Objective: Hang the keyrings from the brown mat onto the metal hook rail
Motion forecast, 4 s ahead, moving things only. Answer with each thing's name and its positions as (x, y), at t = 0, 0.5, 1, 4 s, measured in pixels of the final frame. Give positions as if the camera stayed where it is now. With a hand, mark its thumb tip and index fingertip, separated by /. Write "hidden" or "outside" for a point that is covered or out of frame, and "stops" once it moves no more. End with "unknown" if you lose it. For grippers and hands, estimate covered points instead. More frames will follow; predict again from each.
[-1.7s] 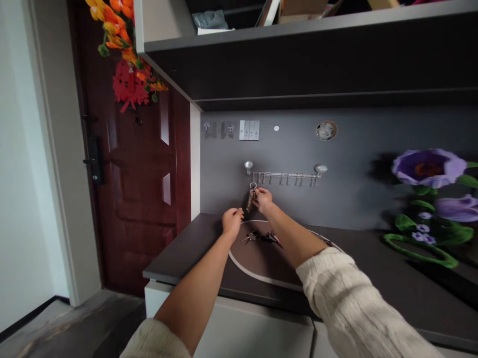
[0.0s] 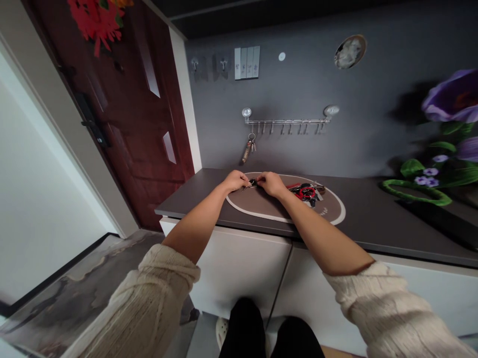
left hand: (251, 185)/(250, 184) (250, 183)/(249, 180) (252, 177)/(250, 175) (249, 174)/(251, 175)

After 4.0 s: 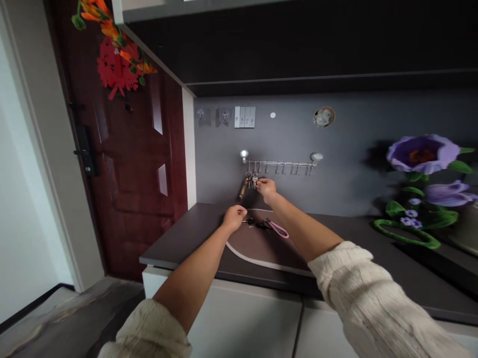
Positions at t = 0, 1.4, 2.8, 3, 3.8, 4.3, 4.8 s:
keyring with black-headed keys: (250, 222) (250, 221) (262, 206) (263, 201) (260, 177) stops
left hand: (245, 212)/(247, 213) (246, 223)/(246, 221) (251, 210)/(252, 214) stops

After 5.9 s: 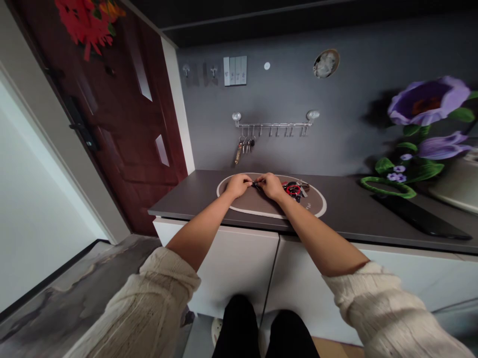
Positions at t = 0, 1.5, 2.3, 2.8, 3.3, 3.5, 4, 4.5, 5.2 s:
keyring with black-headed keys: (255, 184) (256, 181) (267, 152) (262, 141) stops
left hand: (252, 183)/(254, 183) (255, 177)/(255, 175) (252, 169)/(254, 170) (253, 171)/(255, 173) (253, 171)/(255, 173) (253, 171)/(255, 173) (252, 172)/(254, 173) (254, 179)/(256, 178) (254, 181)/(256, 180)
right hand: (260, 183)/(255, 182) (258, 173)/(258, 177) (269, 145)/(268, 150) (265, 134)/(263, 136) (263, 136)/(261, 140) (264, 136)/(261, 140) (266, 145)/(265, 143) (265, 172)/(263, 172) (262, 184)/(260, 185)

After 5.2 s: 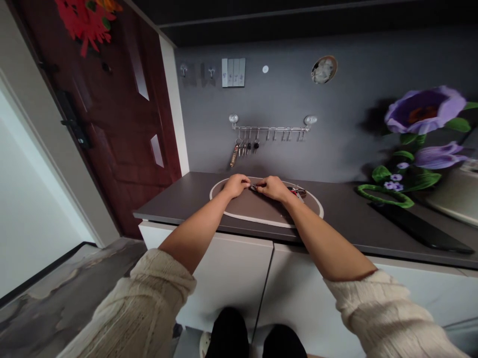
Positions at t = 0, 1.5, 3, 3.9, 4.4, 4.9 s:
keyring with pink loop strap: (255, 188) (255, 180) (264, 174) (266, 151) (267, 154) (270, 153)
left hand: (250, 185)/(252, 184) (246, 167)/(248, 168) (253, 172)/(254, 175) stops
right hand: (258, 188)/(255, 189) (256, 175)/(255, 176) (264, 160)/(265, 165) (270, 142)/(270, 142) (271, 144)/(269, 145) (269, 150)/(270, 150)

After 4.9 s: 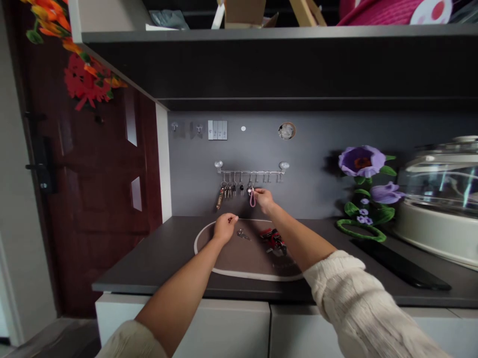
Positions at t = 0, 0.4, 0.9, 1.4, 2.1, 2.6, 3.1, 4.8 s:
small keyring with metal key: (243, 234) (243, 234) (243, 234) (242, 234) (241, 227) (243, 224) (243, 222) (257, 190)
left hand: (237, 217)/(238, 220) (236, 219)/(237, 220) (240, 227)/(240, 227) (239, 229)/(240, 232) (240, 221)/(239, 221) (242, 220)/(241, 219) (242, 219)/(242, 217) (244, 219)/(244, 222)
right hand: (251, 191)/(252, 191) (252, 203)/(251, 199) (248, 227)/(245, 226) (247, 231)/(243, 231) (244, 223)/(243, 224) (244, 217)/(245, 218) (248, 216)/(248, 218) (257, 184)/(258, 186)

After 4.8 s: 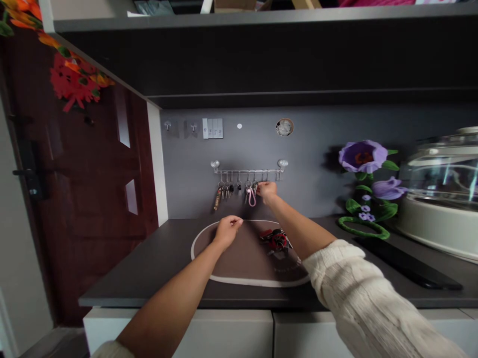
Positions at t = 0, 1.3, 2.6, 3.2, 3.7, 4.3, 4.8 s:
red and black key bunch: (276, 239) (276, 239) (279, 251) stops
left hand: (243, 221)/(244, 223) (259, 230)/(261, 229) (259, 238)/(262, 238) (261, 240)/(261, 241) (264, 244)/(263, 245) (256, 234)/(259, 239) (252, 231)/(256, 235)
right hand: (256, 183)/(257, 185) (269, 220)/(267, 218) (272, 228)/(267, 228) (272, 229)/(267, 228) (271, 229)/(267, 228) (272, 227)/(270, 226) (271, 224)/(269, 224)

